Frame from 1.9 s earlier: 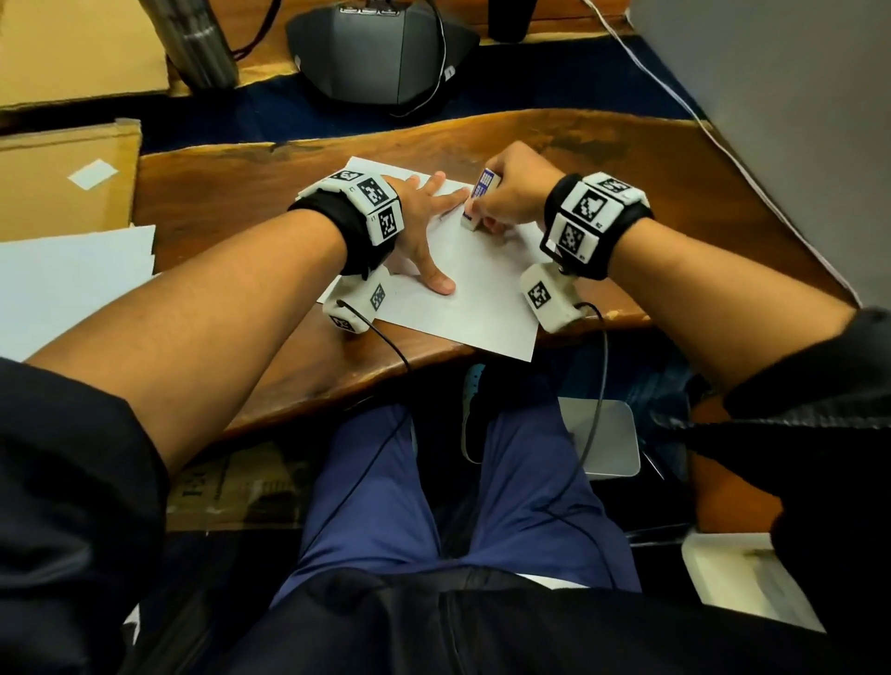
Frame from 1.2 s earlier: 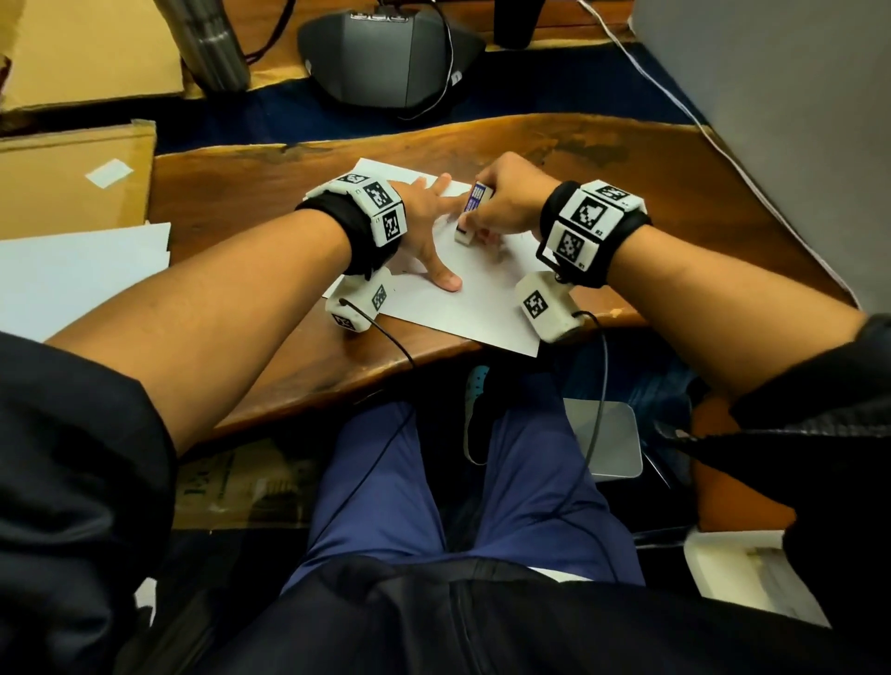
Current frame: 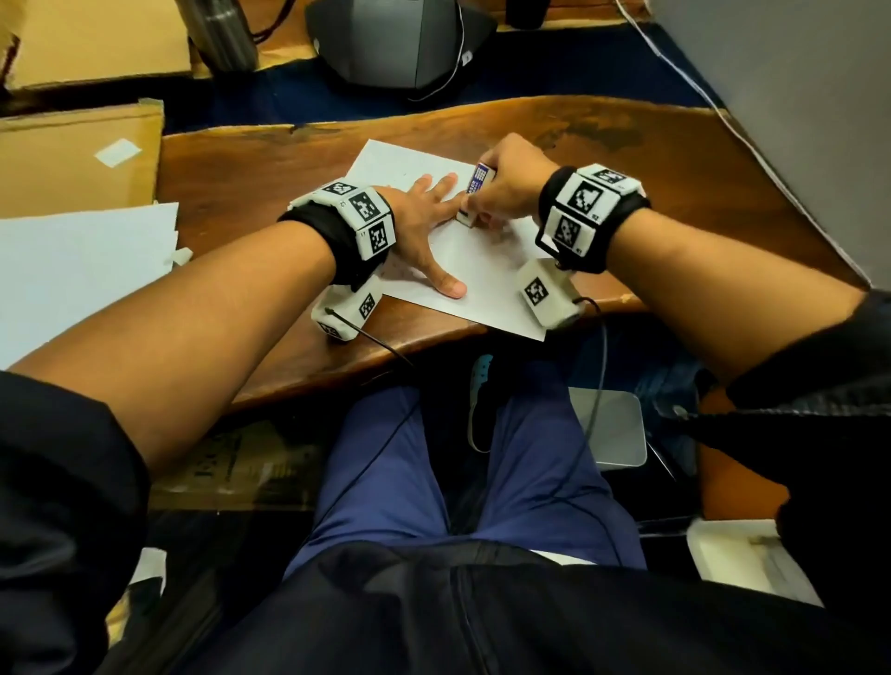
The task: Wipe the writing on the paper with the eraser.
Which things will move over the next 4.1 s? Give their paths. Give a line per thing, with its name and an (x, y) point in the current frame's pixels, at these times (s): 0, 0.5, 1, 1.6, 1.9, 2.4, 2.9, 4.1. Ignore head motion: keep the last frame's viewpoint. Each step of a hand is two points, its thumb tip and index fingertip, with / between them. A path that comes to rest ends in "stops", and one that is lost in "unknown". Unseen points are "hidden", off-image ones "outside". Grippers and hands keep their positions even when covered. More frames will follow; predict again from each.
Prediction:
white sheet of paper: (451, 237) (451, 237) (452, 217) stops
white eraser in a blue sleeve: (475, 192) (469, 219) (471, 216) (468, 229) (467, 229) (462, 226) (464, 194) (435, 215)
left hand: (458, 295)/(467, 193) (460, 298)/(467, 196) (460, 267)/(454, 183) (460, 290)/(452, 190) (461, 290)/(452, 189) (459, 293)/(451, 190) (460, 292)/(453, 191) (435, 303)/(411, 194)
right hand: (457, 210)/(468, 200) (455, 237)/(466, 222) (457, 231)/(463, 223) (456, 244)/(465, 238) (455, 245)/(463, 238) (451, 240)/(459, 233) (448, 210)/(458, 203) (424, 226)/(431, 214)

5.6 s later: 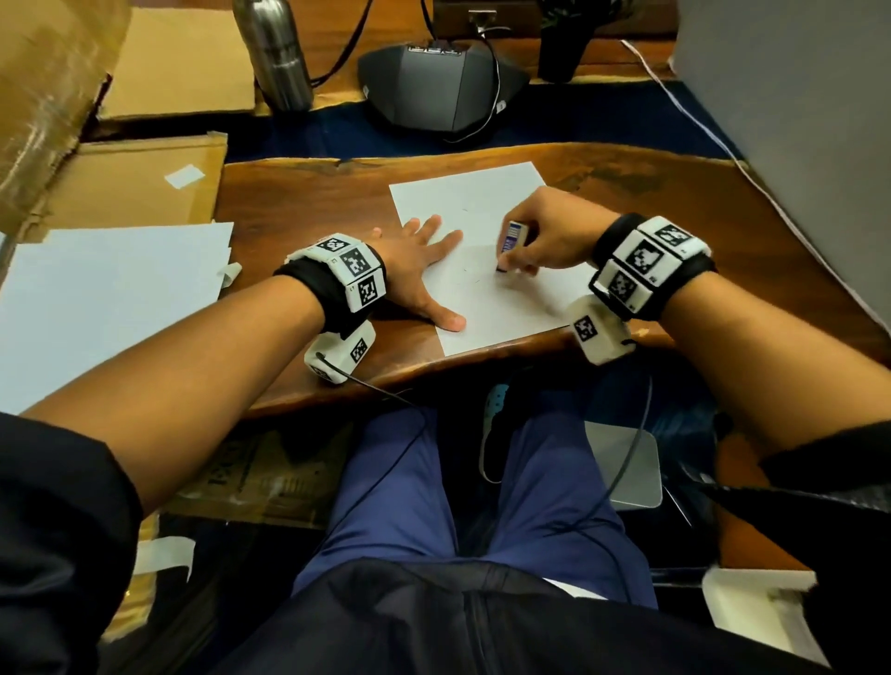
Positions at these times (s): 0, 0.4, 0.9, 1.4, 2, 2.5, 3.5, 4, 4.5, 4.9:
white sheet of paper: (494, 253) (470, 244) (491, 244) (491, 247) (491, 247) (489, 253) stops
white eraser in a blue sleeve: (511, 245) (544, 231) (532, 246) (546, 237) (546, 257) (582, 225) (559, 203) (548, 221) (559, 196) (559, 200)
left hand: (462, 324)/(457, 230) (463, 310)/(451, 250) (499, 308)/(522, 232) (508, 318)/(530, 230) (510, 318)/(531, 230) (529, 289)/(524, 234) (526, 292)/(536, 204) stops
right hand: (497, 264)/(502, 257) (531, 245)/(539, 226) (518, 256)/(526, 247) (530, 247)/(539, 239) (532, 264)/(538, 259) (567, 232)/(573, 224) (541, 209)/(559, 204) (535, 230)/(544, 226) (547, 206)/(553, 203) (547, 206)/(552, 203)

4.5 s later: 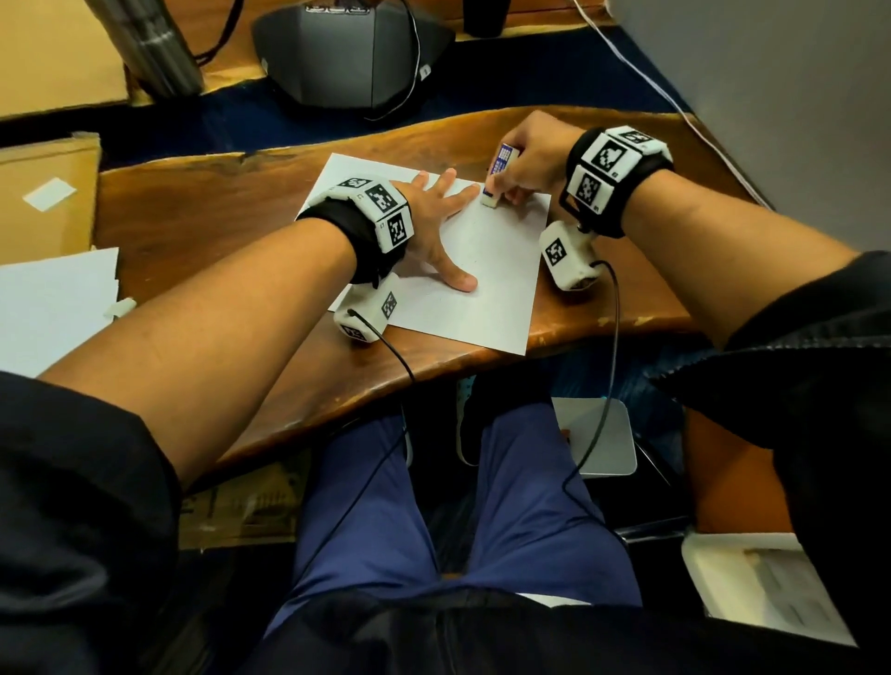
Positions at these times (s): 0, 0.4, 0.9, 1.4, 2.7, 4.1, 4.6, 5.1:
white eraser in a blue sleeve: (498, 174) (499, 178) (491, 216) (489, 230) (483, 200) (505, 265) (512, 267) (517, 238)
left hand: (473, 292)/(476, 185) (475, 293)/(476, 185) (477, 291)/(474, 185) (474, 291)/(474, 184) (477, 294)/(475, 185) (473, 330)/(499, 226) (472, 332)/(502, 221) (481, 329)/(502, 221)
right hand: (487, 188)/(494, 182) (487, 187)/(493, 182) (478, 225)/(484, 217) (477, 237)/(479, 230) (468, 221)/(480, 210) (490, 279)/(497, 264) (497, 279)/(504, 272) (501, 249)/(507, 238)

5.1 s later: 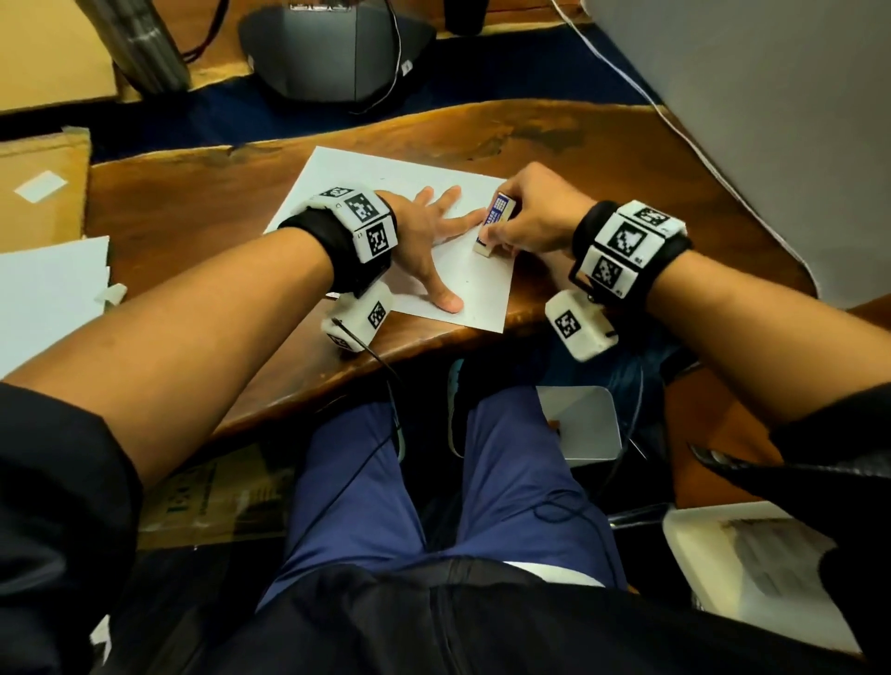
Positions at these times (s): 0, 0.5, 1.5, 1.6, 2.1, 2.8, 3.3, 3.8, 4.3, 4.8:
white eraser in a blue sleeve: (494, 223) (489, 228) (517, 177) (504, 175) (501, 167) (493, 207) (491, 205) (492, 215) (500, 159) (516, 140)
left hand: (460, 308)/(481, 208) (465, 304)/(478, 197) (477, 272)/(481, 191) (479, 274)/(479, 181) (481, 274)/(480, 178) (482, 274)/(477, 179) (482, 273)/(474, 177) (479, 278)/(473, 176) (482, 279)/(475, 176) (480, 277)/(467, 174)
right hand: (479, 234)/(485, 224) (475, 240)/(482, 231) (501, 188)/(510, 175) (488, 187)/(499, 178) (484, 178)/(494, 170) (480, 215)/(485, 207) (480, 214)/(484, 205) (479, 228)/(484, 218) (485, 174)/(495, 164) (502, 151)/(509, 140)

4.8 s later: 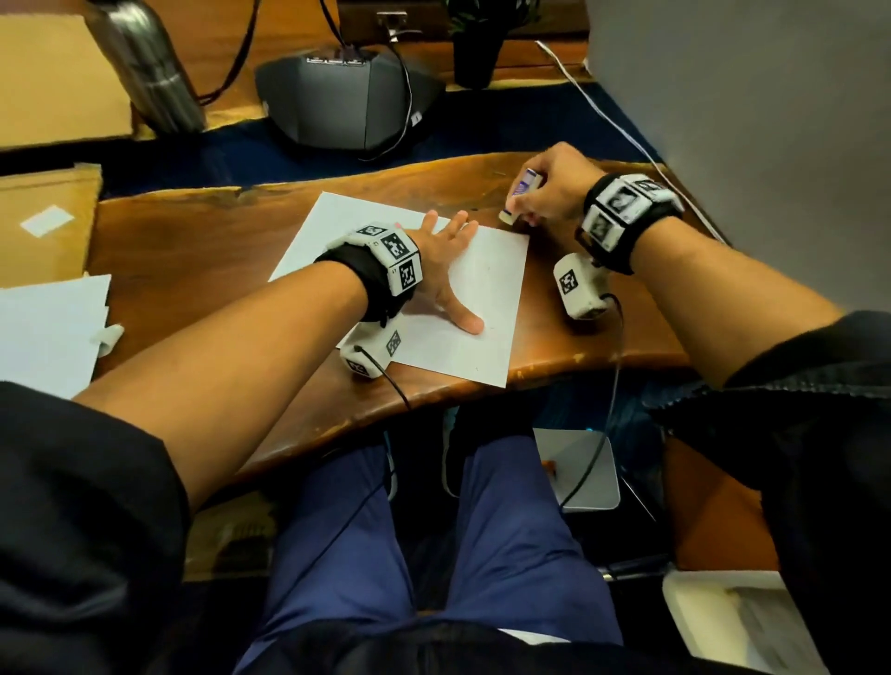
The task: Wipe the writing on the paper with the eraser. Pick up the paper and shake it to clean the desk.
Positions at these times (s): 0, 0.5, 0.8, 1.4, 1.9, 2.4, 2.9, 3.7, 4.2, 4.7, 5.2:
white sheet of paper: (404, 285) (404, 285) (404, 285) (404, 285) (404, 285) (404, 285) (404, 285) (407, 273) (404, 282) (420, 241) (497, 157)
white eraser in a blue sleeve: (521, 195) (519, 221) (496, 217) (497, 209) (488, 212) (498, 241) (531, 228) (519, 226) (541, 229) (537, 222) (590, 215)
left hand: (482, 329)/(472, 224) (430, 236)/(407, 222) (489, 293)/(464, 228) (482, 309)/(465, 229) (483, 306)/(467, 227) (483, 305)/(465, 224) (484, 301)/(461, 227) (376, 244)/(322, 221) (334, 241)/(294, 213) (335, 188)/(332, 195) (400, 139)/(398, 125)
right hand: (507, 206)/(514, 194) (504, 236)/(510, 219) (481, 228)/(491, 215) (483, 220)/(494, 211) (478, 225)/(487, 216) (488, 252)/(494, 241) (514, 244)/(520, 234) (500, 246)/(512, 237) (537, 232)/(529, 237) (524, 227)/(525, 227) (575, 222)/(579, 202)

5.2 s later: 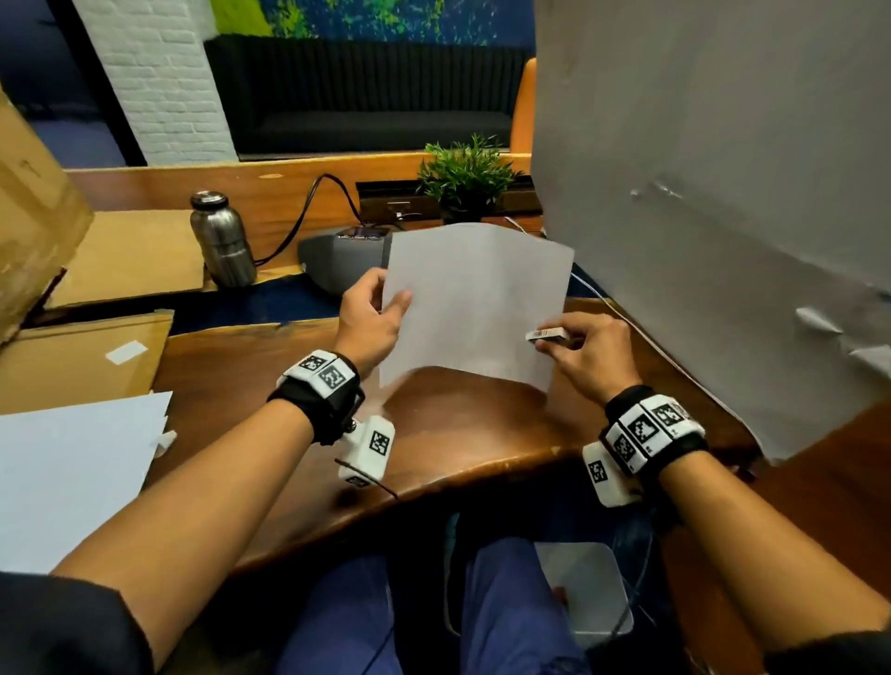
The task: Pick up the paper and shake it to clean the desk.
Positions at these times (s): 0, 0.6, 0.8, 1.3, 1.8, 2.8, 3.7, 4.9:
white sheet of paper: (473, 301) (473, 314) (470, 317) (456, 267) (447, 295) (419, 289) (386, 306) (397, 295)
white eraser in a blue sleeve: (547, 335) (559, 343) (558, 337) (555, 293) (541, 300) (514, 282) (482, 315) (501, 317)
left hand: (408, 289)/(406, 280) (399, 308)/(393, 295) (397, 306)/(394, 299) (364, 244)/(363, 261) (363, 282)/(367, 273) (343, 267)/(354, 264) (333, 342)/(318, 323) (335, 329)/(324, 316)
right hand: (537, 341)/(538, 327) (546, 351)/(550, 338) (547, 340)/(550, 328) (539, 299)/(545, 291) (528, 310)/(532, 296) (507, 291)/(509, 278) (475, 323)/(473, 312) (494, 326)/(492, 307)

